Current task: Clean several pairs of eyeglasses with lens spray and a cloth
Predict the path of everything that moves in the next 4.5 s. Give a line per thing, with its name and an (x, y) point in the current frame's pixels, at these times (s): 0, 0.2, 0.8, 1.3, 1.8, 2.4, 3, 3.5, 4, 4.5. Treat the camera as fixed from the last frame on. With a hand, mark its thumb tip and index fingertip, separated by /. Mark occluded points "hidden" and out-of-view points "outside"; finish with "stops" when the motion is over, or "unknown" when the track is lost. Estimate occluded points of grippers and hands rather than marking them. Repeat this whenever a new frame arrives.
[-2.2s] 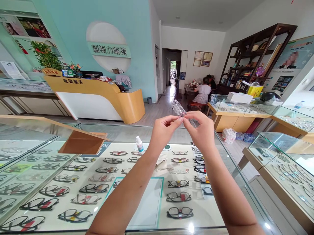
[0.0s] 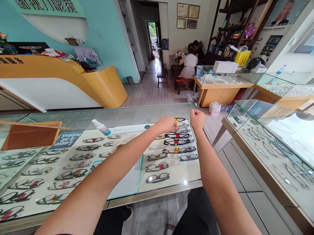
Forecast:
clear plastic eyeglasses: (193, 102) (193, 102) (192, 102) (180, 100) stops
thin metal eyeglasses with yellow tag: (178, 124) (177, 123) (179, 120) (132, 125) (126, 127) (131, 129) (126, 125) (120, 123) (127, 124) (135, 121)
left hand: (177, 129)/(176, 131) (176, 124)/(176, 123) (176, 119)/(174, 120) (132, 125)/(134, 127) (124, 126)/(128, 128) (130, 128)/(133, 130) (122, 124)/(127, 127) (116, 122)/(119, 124) (125, 126)/(126, 126) (128, 128)/(130, 129)
right hand: (193, 110)/(195, 117) (192, 110)/(195, 117) (195, 108)/(197, 116) (149, 117)/(157, 127) (135, 124)/(139, 134) (132, 131)/(136, 126) (140, 128)/(143, 124) (142, 127)/(145, 122) (130, 134)/(127, 131) (141, 126)/(144, 114)

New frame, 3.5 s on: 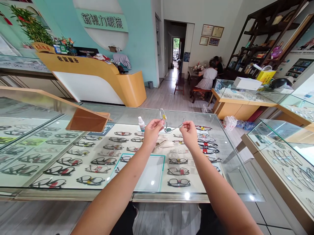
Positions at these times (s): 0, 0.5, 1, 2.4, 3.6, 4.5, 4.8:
thin metal eyeglasses with yellow tag: (165, 121) (171, 124) (177, 122) (181, 125) (169, 128) (177, 125) (178, 124)
small white lens spray bottle: (142, 124) (142, 124) (142, 124) (141, 126) (158, 130) (167, 135) (151, 123)
left hand: (164, 121)/(162, 123) (170, 125)/(168, 125) (171, 127)/(171, 128) (147, 124)/(140, 123) (159, 120)/(160, 135) (170, 126)/(166, 142) (157, 118)/(157, 125)
right hand: (180, 129)/(183, 124) (172, 132)/(169, 130) (181, 128)/(183, 117) (180, 127)/(175, 125) (169, 131)/(161, 135) (177, 126)/(170, 127) (179, 125)/(171, 126)

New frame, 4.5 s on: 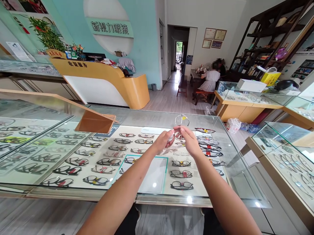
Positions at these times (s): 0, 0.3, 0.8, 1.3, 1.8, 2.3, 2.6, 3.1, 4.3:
small white lens spray bottle: (171, 137) (156, 126) (143, 127) stops
beige cleaning cloth: (168, 146) (168, 146) (168, 146) (168, 146) (168, 148) (170, 145) (165, 134) (164, 128) (170, 129)
left hand: (174, 129)/(170, 144) (161, 121)/(161, 127) (148, 126)/(146, 124) (143, 122)/(134, 116) (172, 149)/(170, 147) (169, 147)/(168, 145) (166, 132)/(165, 129) (161, 121)/(160, 120) (167, 122)/(168, 125)
right hand: (181, 128)/(173, 130) (182, 127)/(175, 128) (183, 127)/(177, 129) (184, 126)/(178, 128) (186, 125)/(179, 126) (185, 125)/(179, 127) (186, 125)/(179, 127) (184, 126)/(178, 128) (175, 132)/(170, 136)

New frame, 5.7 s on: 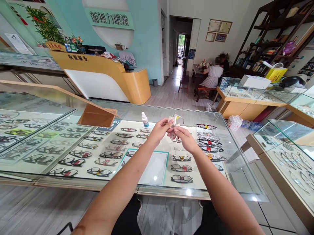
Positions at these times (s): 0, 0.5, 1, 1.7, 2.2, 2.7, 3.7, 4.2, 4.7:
left hand: (175, 120)/(172, 124) (174, 121)/(176, 124) (172, 120)/(171, 123) (171, 119)/(174, 128) (176, 126)/(173, 124) (176, 126)/(173, 124) (177, 126)/(172, 128) (172, 118)/(171, 127) (176, 123)/(173, 126)

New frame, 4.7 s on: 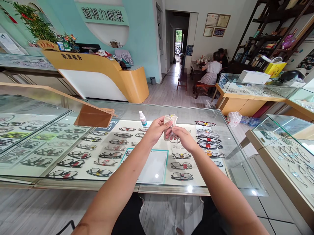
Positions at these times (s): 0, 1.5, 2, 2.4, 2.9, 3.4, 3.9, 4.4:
thin metal eyeglasses with yellow tag: (174, 128) (173, 128) (174, 129) (174, 128) (175, 127) (176, 126) (181, 120) (182, 120)
beige cleaning cloth: (170, 124) (169, 124) (170, 125) (170, 125) (170, 125) (171, 125) (171, 126) (175, 131)
left hand: (174, 122)/(171, 125) (169, 116)/(170, 125) (171, 118)/(171, 126) (174, 123)/(172, 125) (174, 124)/(175, 123) (170, 117)/(173, 124) (170, 117)/(172, 120) (177, 124)/(181, 125)
right hand: (172, 129)/(167, 136) (172, 129)/(168, 136) (171, 129)/(168, 137) (172, 129)/(168, 136) (173, 128)/(169, 135) (174, 127)/(169, 132) (180, 122)/(174, 126) (182, 120)/(176, 120)

